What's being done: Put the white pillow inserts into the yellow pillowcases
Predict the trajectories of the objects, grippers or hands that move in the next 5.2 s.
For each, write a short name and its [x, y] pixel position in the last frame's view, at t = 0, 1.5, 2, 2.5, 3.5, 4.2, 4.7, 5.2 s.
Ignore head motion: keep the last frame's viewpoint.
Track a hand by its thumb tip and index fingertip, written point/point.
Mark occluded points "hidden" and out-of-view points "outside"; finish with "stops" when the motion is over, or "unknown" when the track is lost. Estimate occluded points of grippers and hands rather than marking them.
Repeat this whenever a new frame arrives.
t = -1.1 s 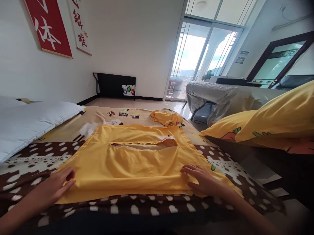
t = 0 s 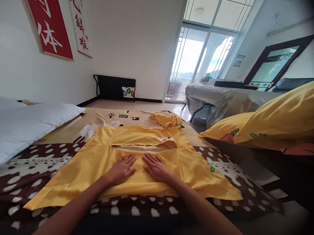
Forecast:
left hand: [132, 168]/[135, 158] [81, 157]/[77, 159] unknown
right hand: [146, 166]/[144, 156] [201, 159]/[203, 158] [204, 161]/[203, 160] [195, 156]/[195, 155] [183, 150]/[184, 149] [181, 148]/[179, 148] [172, 150]/[170, 147] [173, 147]/[173, 147]

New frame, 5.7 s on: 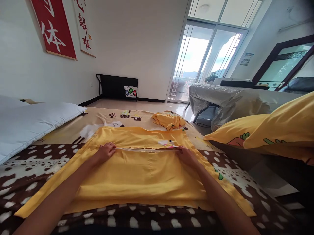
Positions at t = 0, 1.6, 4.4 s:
yellow pillowcase: [141, 163] [141, 161] [142, 155]
left hand: [114, 149]/[115, 149] [107, 127]/[105, 127] [95, 138]/[95, 142]
right hand: [178, 151]/[177, 151] [181, 129]/[181, 129] [196, 142]/[194, 142]

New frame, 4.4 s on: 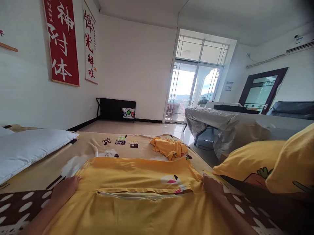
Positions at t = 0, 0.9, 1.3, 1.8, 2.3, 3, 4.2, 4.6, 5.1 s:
left hand: [78, 178]/[77, 183] [104, 171]/[105, 164] [141, 172]/[141, 166] [129, 165]/[128, 159] [109, 168]/[106, 162] [149, 192]/[150, 177] [145, 190]/[148, 193] [143, 188]/[146, 181] [146, 190]/[147, 187]
right hand: [205, 180]/[203, 180] [176, 172]/[175, 167] [145, 171]/[143, 166] [165, 166]/[167, 160] [197, 175]/[196, 170] [142, 220]/[138, 207] [144, 220]/[140, 212] [139, 227]/[138, 221] [140, 220]/[138, 214]

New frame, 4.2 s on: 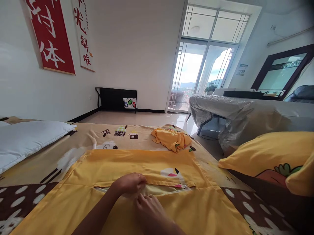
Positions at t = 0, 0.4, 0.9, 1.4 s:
left hand: [143, 185]/[147, 188] [141, 183]/[145, 174] [144, 184]/[146, 181] [147, 181]/[148, 171]
right hand: [141, 217]/[138, 208] [135, 224]/[135, 217] [137, 216]/[136, 209] [134, 223]/[135, 218]

